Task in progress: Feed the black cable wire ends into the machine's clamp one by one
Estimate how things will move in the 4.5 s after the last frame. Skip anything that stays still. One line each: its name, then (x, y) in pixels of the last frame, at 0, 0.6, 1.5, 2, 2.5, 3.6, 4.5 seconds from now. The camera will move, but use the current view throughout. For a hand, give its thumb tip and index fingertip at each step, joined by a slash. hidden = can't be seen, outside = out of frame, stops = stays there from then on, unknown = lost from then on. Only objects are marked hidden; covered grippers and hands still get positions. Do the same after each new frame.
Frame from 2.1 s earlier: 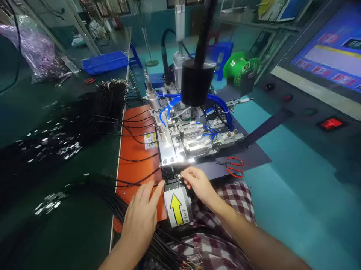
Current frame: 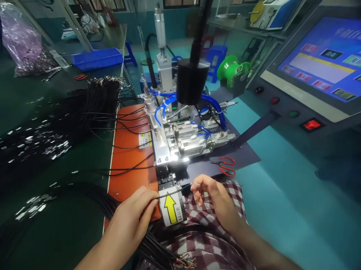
black cable with colored wire ends: (171, 193) (179, 191) (179, 194) (178, 192) (179, 192) (173, 185) (175, 187)
left hand: (155, 203)/(161, 203) (185, 191)/(184, 198) (180, 195)/(182, 201) (180, 195)/(177, 200) (182, 192)/(181, 199) (174, 183)/(172, 192) (176, 186)/(176, 189)
right hand: (207, 178)/(192, 191) (197, 180)/(192, 193) (184, 187)/(185, 192) (181, 190)/(185, 193) (181, 187)/(179, 189) (179, 185)/(179, 186) (181, 187)/(182, 190)

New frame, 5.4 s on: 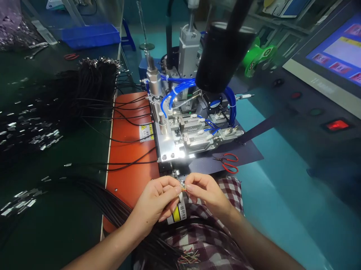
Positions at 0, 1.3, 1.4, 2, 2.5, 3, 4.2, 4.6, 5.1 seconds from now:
right hand: (185, 187)/(189, 192) (184, 188)/(186, 189) (183, 187)/(184, 190) (175, 199)/(178, 205) (187, 180)/(185, 185) (182, 187)/(183, 189) (187, 185)/(184, 187) (185, 185)/(188, 192) (184, 189)/(187, 195)

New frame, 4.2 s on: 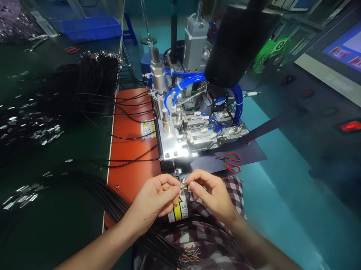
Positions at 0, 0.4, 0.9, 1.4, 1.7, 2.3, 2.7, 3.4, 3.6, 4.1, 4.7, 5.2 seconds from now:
black cable with colored wire ends: (183, 186) (183, 190) (182, 188) (183, 189) (183, 188) (186, 194) (188, 196) (186, 194) stops
left hand: (183, 186)/(182, 190) (185, 188)/(182, 191) (183, 185)/(180, 193) (184, 185)/(181, 194) (184, 184)/(181, 192) (188, 194)/(187, 198) (192, 196)/(189, 201) (193, 192)/(187, 200) (194, 193)/(187, 199) (188, 194)/(186, 196) (186, 185)/(182, 193) (188, 189)/(185, 194)
right hand: (190, 184)/(187, 186) (187, 184)/(191, 191) (187, 188)/(189, 195) (189, 189)/(190, 195) (191, 186)/(189, 189) (191, 193)/(192, 199) (195, 194)/(197, 200) (191, 190)/(192, 198) (192, 191)/(193, 198) (193, 193)/(195, 200) (194, 184)/(195, 190) (189, 192)/(191, 196)

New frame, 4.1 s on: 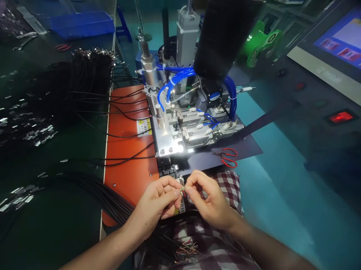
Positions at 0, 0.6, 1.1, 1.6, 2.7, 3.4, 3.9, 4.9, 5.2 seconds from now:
left hand: (183, 190)/(181, 191) (181, 181)/(178, 188) (183, 185)/(180, 189) (182, 185)/(180, 188) (180, 183)/(180, 189) (183, 186)/(182, 190) stops
right hand: (189, 188)/(191, 195) (190, 180)/(190, 186) (184, 187)/(186, 191) (185, 185)/(186, 190) (189, 192)/(183, 191) (185, 187)/(186, 192) (185, 191)/(187, 191) (185, 190)/(187, 193) (188, 190)/(188, 196)

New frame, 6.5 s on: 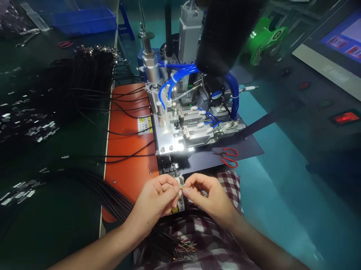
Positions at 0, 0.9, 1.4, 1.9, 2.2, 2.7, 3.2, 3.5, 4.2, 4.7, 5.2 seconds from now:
black cable with colored wire ends: (181, 188) (182, 187) (183, 186) (170, 170) (168, 168) (174, 166) (175, 166) (175, 165) (174, 166) stops
left hand: (184, 184)/(179, 190) (185, 186)/(180, 192) (183, 184)/(180, 188) (166, 174)/(167, 175) (163, 170)/(168, 168) (160, 173)/(174, 166) (161, 172)/(174, 166) (159, 172)/(175, 165) (159, 172)/(171, 167) stops
right hand: (184, 188)/(186, 192) (185, 186)/(186, 191) (186, 184)/(187, 191) (183, 165)/(185, 171) (179, 162)/(183, 168) (180, 162)/(183, 168) (180, 162)/(183, 168) (179, 162)/(183, 168) (181, 162)/(182, 168) (177, 162)/(177, 166) (176, 163)/(175, 165)

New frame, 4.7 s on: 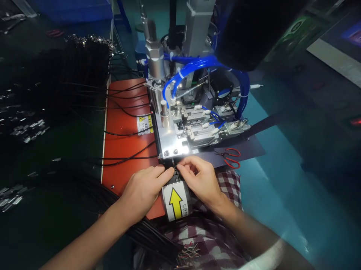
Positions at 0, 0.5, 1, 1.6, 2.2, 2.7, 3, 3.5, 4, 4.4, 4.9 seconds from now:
right hand: (181, 165)/(180, 169) (179, 166)/(178, 168) (187, 166)/(185, 169) (184, 168)/(182, 169) (184, 166)/(186, 171) (184, 166)/(186, 171) (185, 165)/(187, 169) (184, 167)/(183, 170) (183, 171)/(184, 176) (186, 170)/(185, 174) (186, 166)/(187, 172)

